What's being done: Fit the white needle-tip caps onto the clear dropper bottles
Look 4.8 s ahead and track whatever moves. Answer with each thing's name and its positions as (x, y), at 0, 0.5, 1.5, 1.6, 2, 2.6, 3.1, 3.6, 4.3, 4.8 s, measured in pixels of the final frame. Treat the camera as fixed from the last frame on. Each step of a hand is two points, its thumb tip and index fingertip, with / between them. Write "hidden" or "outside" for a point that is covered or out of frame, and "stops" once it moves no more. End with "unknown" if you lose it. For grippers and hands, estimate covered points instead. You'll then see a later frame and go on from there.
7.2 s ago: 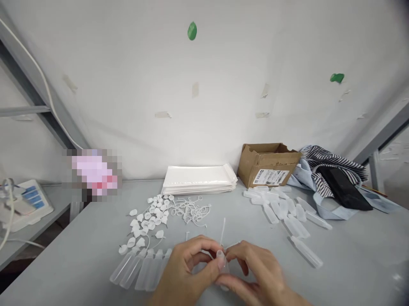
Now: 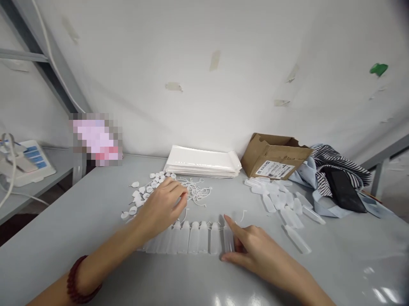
white cap tether with ring: (242, 218) (234, 215) (239, 215) (240, 216) (237, 215) (236, 215) (236, 215) (236, 218) (232, 222) (229, 225)
left hand: (185, 193)/(188, 201) (193, 205)/(197, 212) (213, 246)/(221, 232) (213, 247)/(221, 233) (213, 256)/(219, 225) (214, 255)/(215, 231) (215, 259)/(221, 229) (214, 257)/(216, 232) (215, 260)/(215, 223) (190, 200)/(198, 204)
right hand: (226, 257)/(221, 216) (227, 252)/(222, 224) (220, 263)/(225, 228) (221, 261)/(226, 227) (221, 261)/(227, 228) (219, 262)/(226, 229) (227, 261)/(227, 229) (221, 268)/(224, 233) (224, 275)/(222, 229) (271, 199)/(275, 208)

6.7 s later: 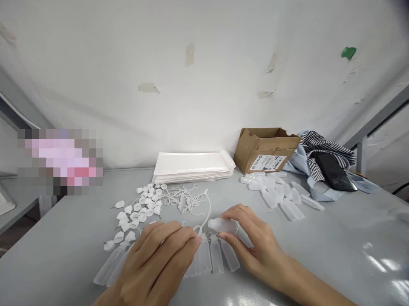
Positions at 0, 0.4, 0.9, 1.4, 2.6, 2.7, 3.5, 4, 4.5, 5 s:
clear dropper bottle: (224, 225) (218, 241) (218, 239) (217, 244) (216, 264) (222, 251) (239, 244) (238, 243) (237, 245) (238, 246)
white cap tether with ring: (209, 209) (214, 214) (198, 218) (205, 215) (231, 221) (240, 214) (233, 215) stops
left hand: (184, 247)/(198, 242) (200, 245)/(207, 245) (203, 239)/(205, 241) (205, 245)/(205, 231) (211, 245)/(210, 233) (208, 237)/(205, 229) (200, 225)/(198, 224) stops
right hand: (224, 231)/(222, 222) (220, 250)/(216, 238) (219, 248)/(214, 234) (213, 253)/(212, 235) (214, 302)/(203, 239) (223, 279)/(212, 224) (244, 267)/(224, 230) (244, 269)/(230, 231) (243, 274)/(232, 237) (243, 272)/(229, 235)

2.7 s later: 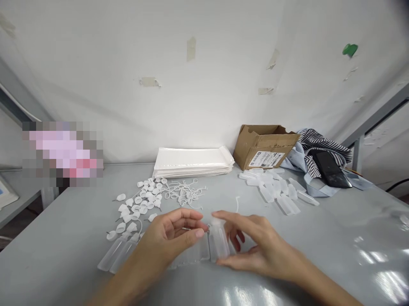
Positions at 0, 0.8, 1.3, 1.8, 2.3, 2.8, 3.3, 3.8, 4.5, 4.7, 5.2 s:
clear dropper bottle: (220, 240) (236, 236) (235, 235) (234, 237) (235, 238) (236, 240) (231, 239) (233, 242) (234, 248) hidden hidden
white cap tether with ring: (237, 207) (231, 209) (231, 208) (234, 210) (233, 209) (228, 213) (222, 216) (217, 220) (210, 220) (212, 219) (215, 217)
left hand: (206, 227)/(204, 220) (199, 216)/(197, 215) (199, 216)/(197, 216) (199, 216)/(197, 216) (199, 217)/(198, 216) (197, 213)/(195, 213) (189, 206)/(187, 204) (180, 197)/(178, 197) (202, 215)/(205, 222) (205, 217)/(204, 224) (216, 220)/(203, 225)
right hand: (220, 265)/(211, 216) (241, 256)/(222, 223) (240, 258)/(228, 224) (239, 263)/(229, 230) (239, 261)/(227, 227) (242, 267)/(229, 230) (232, 267)/(229, 231) (227, 274)/(229, 230) (215, 282)/(216, 242) (213, 273)/(218, 248) (214, 267)/(218, 249)

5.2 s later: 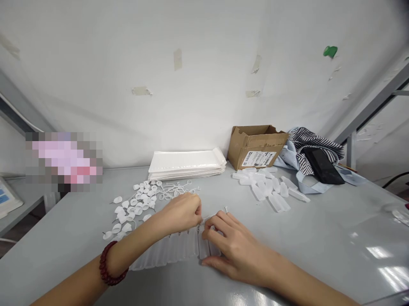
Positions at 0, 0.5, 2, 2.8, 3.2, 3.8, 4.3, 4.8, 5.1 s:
clear dropper bottle: (258, 191) (258, 191) (258, 191) (258, 191) (258, 192) (257, 190) (248, 184) (239, 188) (222, 200)
white cap tether with ring: (208, 217) (214, 207) hidden (227, 216) (227, 216) (227, 216) (227, 216) (227, 216) hidden
left hand: (207, 219)/(195, 224) (197, 210)/(198, 216) (199, 257)/(209, 231) (171, 198)/(173, 199) (176, 207)/(184, 210) (161, 197)/(167, 188) (153, 193)/(155, 175) (156, 195)/(157, 175) (172, 207)/(176, 188)
right hand: (203, 263)/(207, 246) (204, 261)/(208, 246) (207, 253)/(203, 234) (259, 190)/(260, 187) (260, 191)/(257, 188) (255, 194)/(255, 189) (251, 191)/(249, 181) (237, 191)/(237, 181) (223, 205)/(221, 189)

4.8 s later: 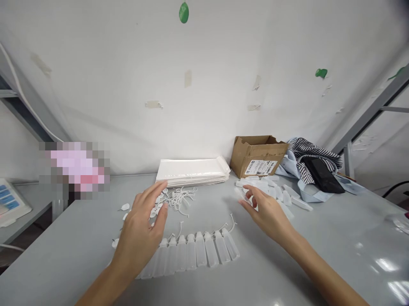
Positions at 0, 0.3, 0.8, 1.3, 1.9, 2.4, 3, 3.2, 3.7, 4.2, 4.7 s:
clear dropper bottle: (244, 196) (229, 207) (225, 216) (227, 213) (229, 215) (227, 215) (215, 238) (215, 243) (241, 240) stops
white cap tether with ring: hidden (199, 194) (206, 209) (208, 209) (208, 210) (209, 213) (223, 215) (224, 214) (240, 218) (236, 217) (234, 213)
left hand: (167, 202)/(168, 183) (182, 214)/(185, 195) (189, 221)/(196, 209) (191, 222)/(197, 211) (189, 223)/(193, 208) (189, 227)/(196, 210) (211, 260)/(208, 215) (207, 247)/(215, 221) (240, 253)/(245, 228) (241, 250)/(238, 227) (238, 250)/(236, 224)
right hand: (242, 199)/(242, 189) (230, 213)/(228, 196) (228, 223)/(222, 201) (230, 220)/(226, 199) (231, 219)/(220, 203) (229, 221)/(223, 206) (221, 236)/(211, 227) (220, 237)/(210, 231) (244, 219)/(240, 216) (244, 227)/(238, 233) (243, 228)/(239, 235)

